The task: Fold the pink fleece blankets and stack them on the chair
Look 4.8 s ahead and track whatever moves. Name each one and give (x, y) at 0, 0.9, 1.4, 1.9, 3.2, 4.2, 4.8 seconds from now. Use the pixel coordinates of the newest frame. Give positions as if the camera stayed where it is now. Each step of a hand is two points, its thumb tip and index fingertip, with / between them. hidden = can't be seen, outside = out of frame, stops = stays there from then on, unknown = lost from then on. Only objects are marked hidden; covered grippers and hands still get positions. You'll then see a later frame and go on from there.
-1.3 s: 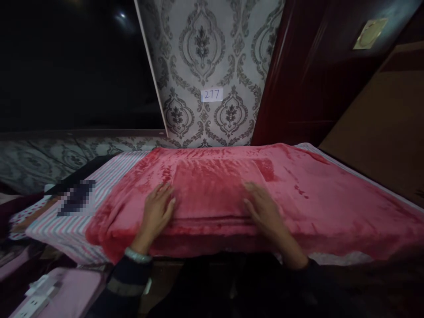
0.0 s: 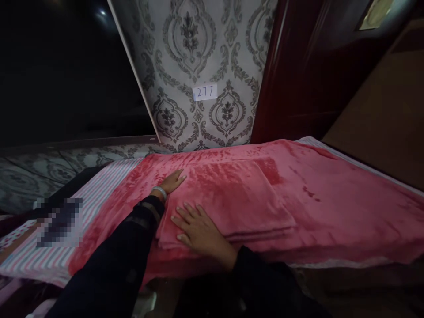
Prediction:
left hand: (185, 176)/(182, 170) (208, 191)/(204, 176) (232, 219)/(227, 197) (251, 249)/(249, 223) (263, 245)/(267, 221) (197, 231)/(205, 218) (192, 179)/(190, 171)
right hand: (176, 238)/(171, 219) (211, 241)/(199, 226) unknown

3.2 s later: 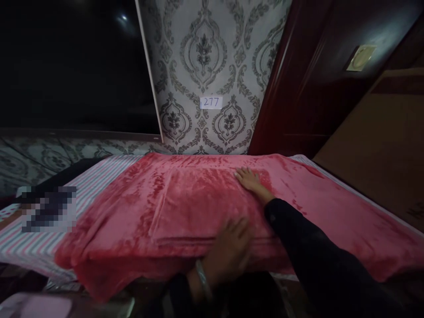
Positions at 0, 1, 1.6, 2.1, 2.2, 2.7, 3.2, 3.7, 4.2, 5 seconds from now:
left hand: (251, 247)/(257, 225) (191, 227)/(199, 216) (189, 179)/(188, 172) (197, 172)/(196, 165) (209, 178)/(212, 171) (209, 175)/(207, 172) (224, 172)/(226, 168) (232, 182)/(235, 175) (227, 196)/(226, 181) (198, 234)/(197, 214)
right hand: (233, 174)/(234, 168) (197, 201)/(193, 186) (180, 226)/(174, 207) (188, 216)/(181, 204) (196, 214)/(190, 201) (201, 222)/(195, 204) (213, 204)/(208, 191) (222, 229)/(216, 209) (245, 220)/(238, 202) (255, 226)/(251, 211)

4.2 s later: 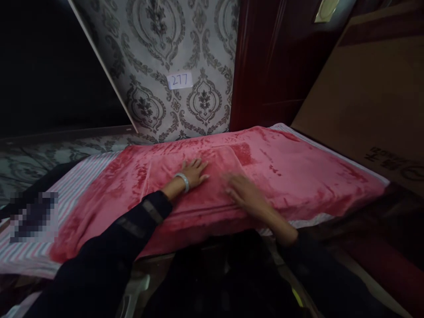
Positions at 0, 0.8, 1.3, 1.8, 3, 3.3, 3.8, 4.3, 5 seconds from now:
left hand: (208, 175)/(207, 162) (185, 213)/(182, 196) (163, 211)/(163, 196) (161, 215)/(162, 203) (170, 165)/(165, 159) (168, 167)/(164, 162) (167, 166)/(163, 161) (171, 167)/(163, 158) (198, 208)/(197, 190)
right hand: (222, 192)/(216, 178) (235, 196)/(232, 184) (200, 187)/(193, 175) (150, 177)/(154, 166) (205, 154)/(206, 151) (209, 156)/(210, 154) (218, 158)/(219, 152) (231, 171)/(232, 163) (221, 199)/(218, 185)

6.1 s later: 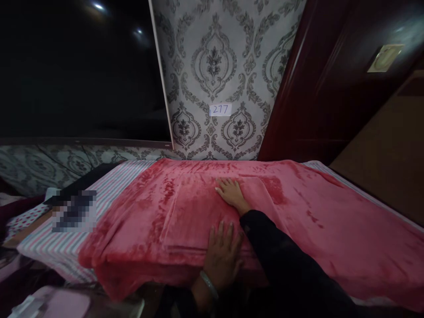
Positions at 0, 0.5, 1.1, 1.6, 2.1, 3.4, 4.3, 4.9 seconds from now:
left hand: (238, 259)/(241, 233) (230, 254)/(234, 232) (224, 255)/(225, 229) (198, 235)/(197, 216) (195, 236)/(195, 217) (202, 185)/(197, 178) (233, 186)/(230, 179) (188, 181)/(185, 176)
right hand: (216, 189)/(216, 180) (214, 185)/(214, 178) (200, 188)/(201, 180) (181, 188)/(183, 180) (178, 184)/(180, 180) (240, 183)/(242, 179) (245, 183)/(243, 180) (246, 183)/(243, 180)

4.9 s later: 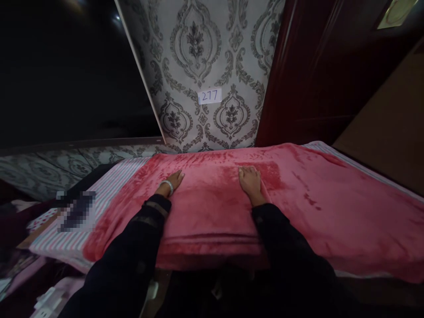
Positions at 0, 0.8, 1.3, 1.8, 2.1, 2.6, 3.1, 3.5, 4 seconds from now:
left hand: (182, 174)/(180, 170) (220, 202)/(215, 187) (176, 203)/(176, 191) (235, 225)/(230, 205) (201, 228)/(195, 208) (190, 202)/(190, 188) (233, 179)/(233, 170) (202, 175)/(198, 169) (195, 175)/(190, 165)
right hand: (241, 171)/(238, 169) (238, 194)/(237, 182) (239, 192)/(238, 181) (237, 209)/(236, 195) (238, 209)/(236, 195) (247, 178)/(245, 165) (239, 173)/(237, 168) stops

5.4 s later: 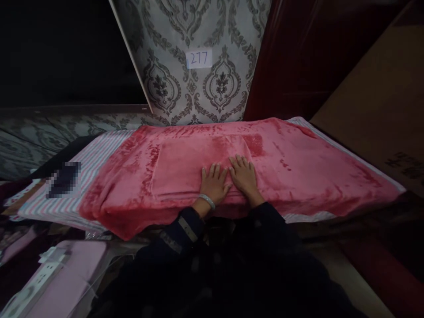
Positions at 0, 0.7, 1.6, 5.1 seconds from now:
left hand: (230, 183)/(226, 169) (162, 191)/(160, 177) (178, 197)/(177, 182) (167, 172)/(165, 166)
right hand: (231, 168)/(230, 158) (233, 166)/(231, 158) (224, 192)/(222, 176) (251, 172)/(254, 160)

